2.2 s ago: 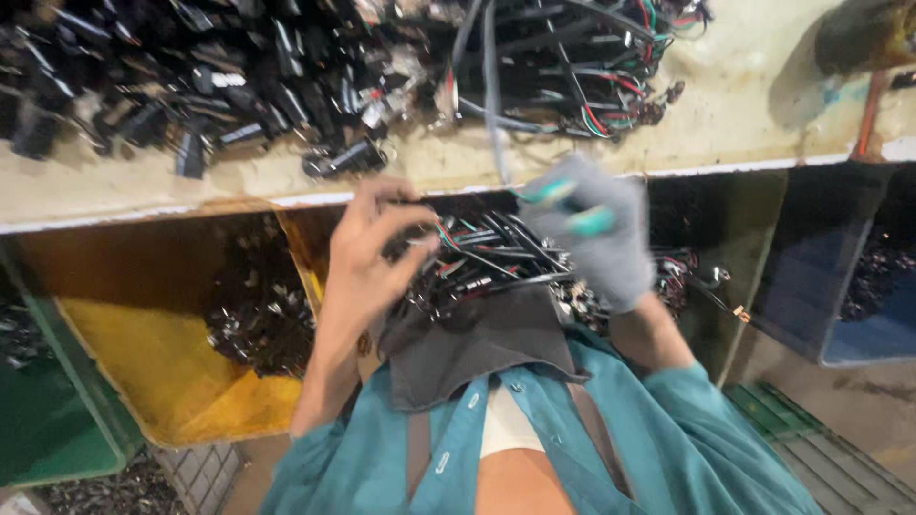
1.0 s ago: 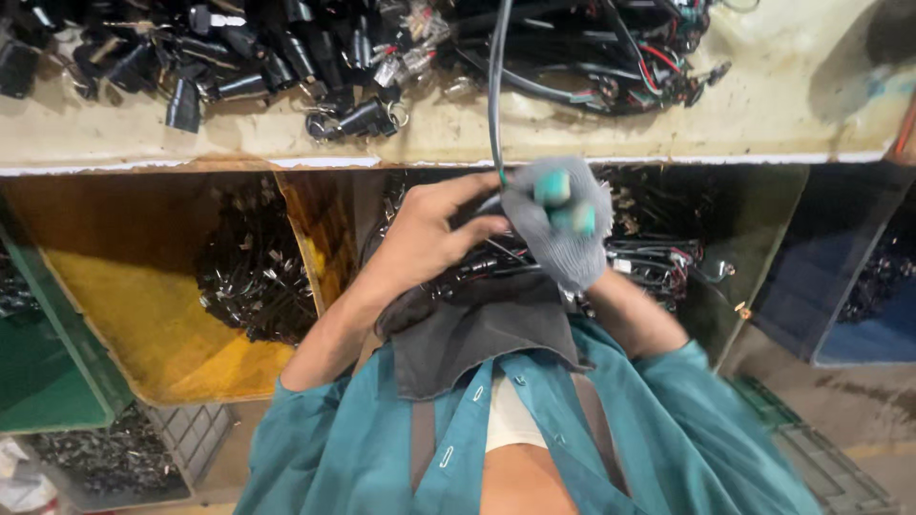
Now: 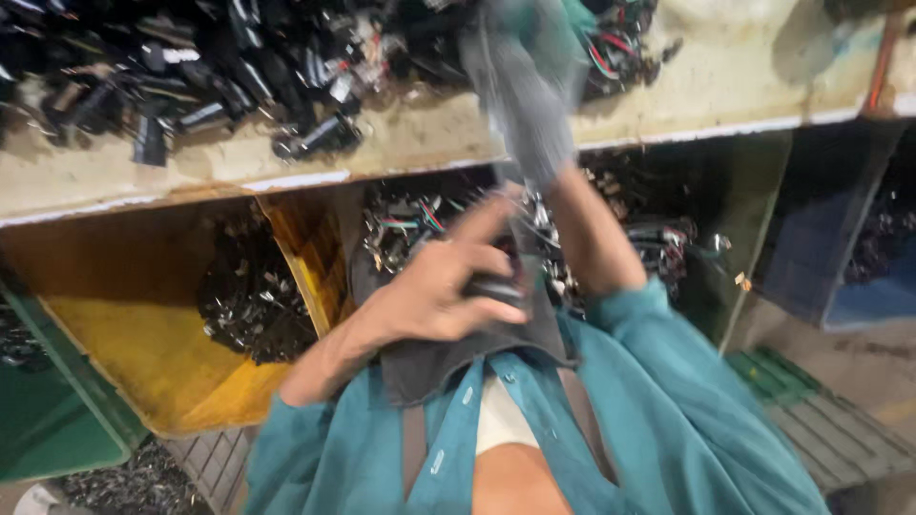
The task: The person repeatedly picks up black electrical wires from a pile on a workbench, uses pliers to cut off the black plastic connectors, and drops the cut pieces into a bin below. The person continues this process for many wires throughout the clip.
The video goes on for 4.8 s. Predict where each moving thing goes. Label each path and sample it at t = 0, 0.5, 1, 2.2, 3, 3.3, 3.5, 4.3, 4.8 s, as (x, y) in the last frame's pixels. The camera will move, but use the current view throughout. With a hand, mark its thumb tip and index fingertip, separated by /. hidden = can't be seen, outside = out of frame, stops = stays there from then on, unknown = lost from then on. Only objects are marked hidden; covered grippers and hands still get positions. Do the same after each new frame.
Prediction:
teal-handled pliers: (555, 20) (526, 143) (520, 102) (494, 254) outside (594, 67) (529, 126) (508, 217) (467, 184)
black switch barrel: (323, 134) (328, 114) (336, 92) (449, 203) (528, 286) (439, 277) (437, 294) hidden hidden
black wire harness: hidden hidden (470, 67) (425, 134) (490, 227) (504, 242) hidden hidden hidden
black switch barrel: hidden hidden hidden hidden hidden hidden hidden (447, 182) (443, 201)
black wire harness: hidden hidden hidden hidden hidden (573, 2) (542, 36) (487, 86) (452, 89)
left hand: (502, 290)/(530, 224) (358, 146)/(334, 100) (367, 86)/(325, 57) (474, 208)/(476, 181) (498, 293)/(538, 239) (442, 294)/(442, 266) (349, 128)/(357, 97) (472, 200)/(473, 163) (454, 188)/(445, 152)
right hand: (489, 45)/(491, 51) (534, 110)/(538, 87) (534, 105)/(537, 79) (499, 204)/(495, 197) outside (580, 73)/(610, 61) (531, 105)/(549, 91) (493, 183)/(494, 166) (485, 162)/(484, 134)

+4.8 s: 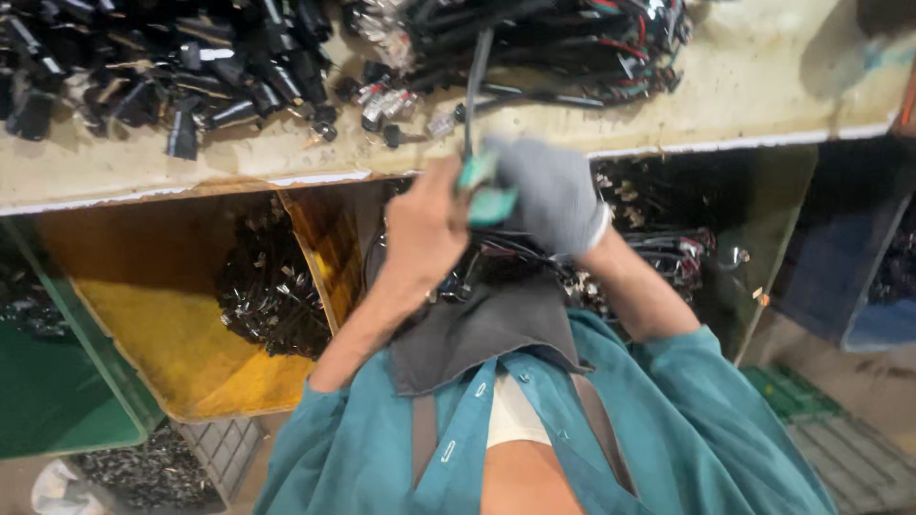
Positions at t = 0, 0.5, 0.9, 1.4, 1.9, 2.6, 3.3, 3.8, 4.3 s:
teal-handled pliers: (485, 189) (646, 149) outside (558, 162) (559, 144) (601, 144) (577, 189) (558, 202) (742, 187)
black switch barrel: (461, 205) (484, 235) (739, 98) hidden hidden hidden hidden hidden hidden
black wire harness: (474, 93) (525, 80) (535, 73) (532, 69) (523, 64) (549, 52) (501, 101) (491, 103) (498, 108)
black switch barrel: hidden hidden hidden hidden (309, 70) (288, 100) (478, 195) (479, 204) (493, 208)
left hand: (472, 192)/(465, 157) (502, 242)/(507, 209) (733, 127)/(773, 53) (342, 102)/(278, 69) (336, 86)/(272, 56) (344, 112)/(299, 71) (492, 211)/(493, 169) (506, 212)/(499, 172) (504, 217)/(514, 191)
right hand: (504, 168)/(504, 140) (660, 152)/(603, 104) outside (674, 92)/(696, 64) (561, 146)/(572, 120) (586, 135)/(593, 121) (523, 187)/(513, 175) (520, 189)/(520, 175) (623, 173)/(616, 184)

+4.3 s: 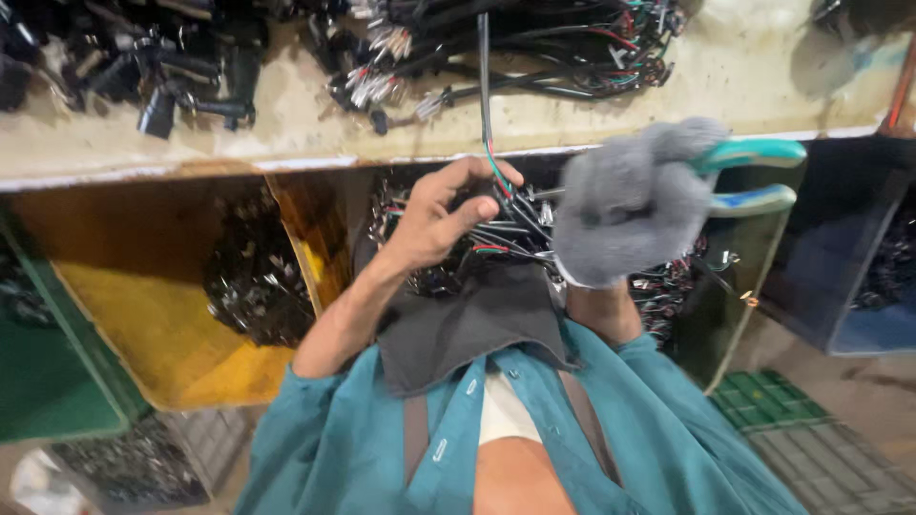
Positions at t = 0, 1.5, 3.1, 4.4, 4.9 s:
teal-handled pliers: (727, 177) (580, 105) (524, 113) (661, 138) outside
black switch barrel: hidden hidden hidden (467, 210) (427, 255)
black wire harness: hidden (504, 34) (547, 21) (521, 81) (508, 256)
left hand: (490, 206)/(501, 180) (335, 135)/(342, 98) unknown
right hand: (609, 161)/(602, 172) (546, 121)/(561, 110) (534, 116)/(554, 98) (589, 157)/(594, 165) outside

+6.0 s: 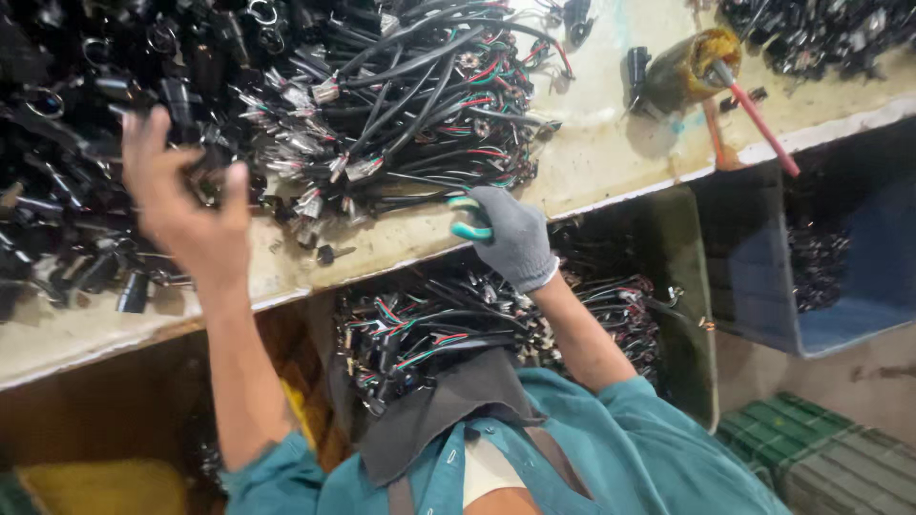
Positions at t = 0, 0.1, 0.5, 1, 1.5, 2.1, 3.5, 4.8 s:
teal-handled pliers: (469, 219) (466, 217) (514, 297) (578, 260) (367, 132) (494, 159) (426, 239) (515, 272)
black switch barrel: (209, 179) (200, 206) (412, 295) (419, 304) (460, 368) hidden hidden hidden
black wire harness: (408, 205) (399, 202) (399, 222) (373, 226) (445, 289) hidden hidden hidden
black switch barrel: hidden hidden hidden hidden hidden (206, 229) (535, 201) (602, 158)
black wire harness: hidden hidden hidden hidden hidden hidden (365, 188) (403, 194)
black switch barrel: hidden hidden hidden hidden hidden hidden (250, 261) (401, 295)
left hand: (240, 163)/(208, 164) (245, 199)/(197, 193) (422, 309)/(431, 285) (432, 306)/(427, 280) (453, 357)/(463, 291) (238, 233)/(186, 207) (519, 233)/(537, 200) (411, 299)/(416, 267)
right hand: (458, 221)/(470, 193) (464, 214)/(472, 192) (454, 277)/(456, 279) (476, 281)/(471, 278) (368, 150)/(368, 124) (487, 156)/(492, 134) (438, 241)/(433, 207) (448, 287)/(441, 283)

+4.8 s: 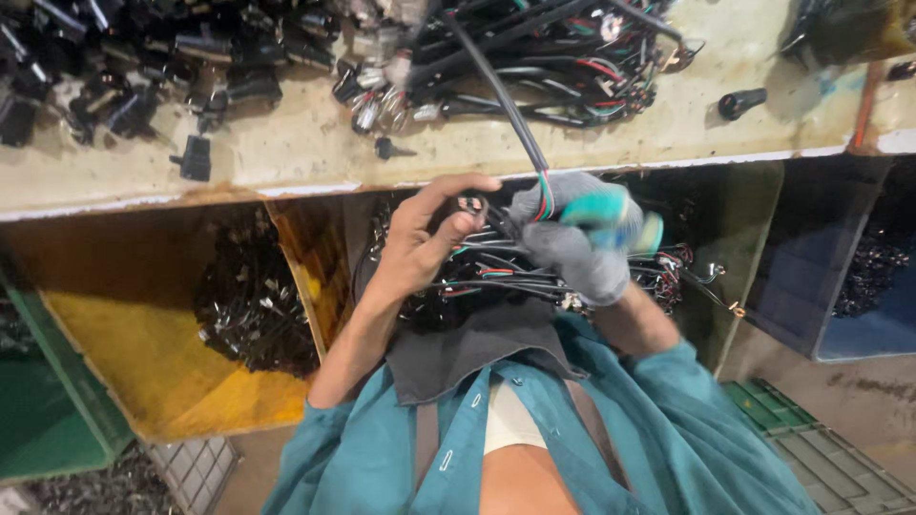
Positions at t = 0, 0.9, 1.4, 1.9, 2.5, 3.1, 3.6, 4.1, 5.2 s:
teal-handled pliers: (608, 220) (563, 63) (524, 41) (481, 17) (422, 67) (610, 118) (500, 275) (682, 222) (531, 126)
black wire harness: (501, 93) (530, 198) hidden hidden hidden hidden hidden hidden hidden
black switch barrel: (461, 213) (512, 270) hidden hidden hidden hidden hidden hidden hidden
bunch of black wire harnesses: hidden hidden hidden outside (437, 2) (465, 38) stops
black switch barrel: hidden hidden hidden (247, 129) (278, 126) (381, 152) (470, 213) (474, 239) hidden
black wire harness: hidden hidden hidden hidden hidden hidden (448, 116) (435, 137) hidden
left hand: (474, 221)/(485, 186) (522, 281)/(533, 235) (318, 175)/(282, 131) (258, 134)/(231, 98) (305, 119)/(261, 97) (412, 178)/(391, 135) (493, 217)/(502, 193) (507, 250)/(506, 210) (294, 117)/(271, 75)
right hand: (523, 219)/(517, 212) (512, 83)/(514, 77) unknown

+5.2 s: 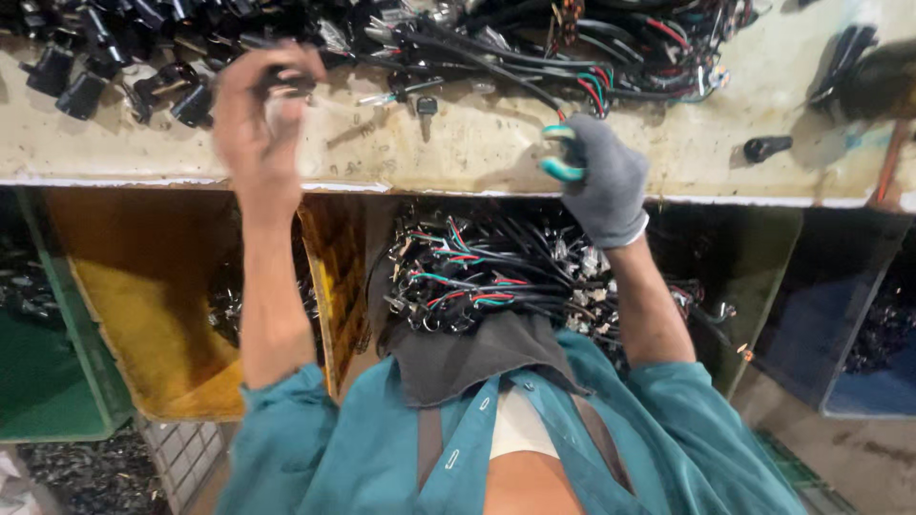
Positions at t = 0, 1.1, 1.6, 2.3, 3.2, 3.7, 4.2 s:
teal-handled pliers: (563, 152) (659, 152) (568, 155) (502, 290) (645, 164) (599, 114) (548, 177)
black wire harness: (501, 74) (537, 283) hidden hidden hidden hidden hidden
black wire harness: hidden hidden (480, 109) (424, 155) (416, 172) (522, 300) hidden
left hand: (340, 120)/(325, 78) (499, 269)/(529, 216) (350, 55)/(365, 28) (494, 241)/(497, 218) (499, 267)/(501, 205) (394, 117)/(405, 89) (346, 94)/(320, 51)
right hand: (552, 154)/(574, 130) (603, 124)/(611, 122) (557, 164)/(565, 140) (504, 271)/(504, 247) (550, 182)/(550, 175) (584, 120)/(604, 110) (567, 171)/(584, 140)

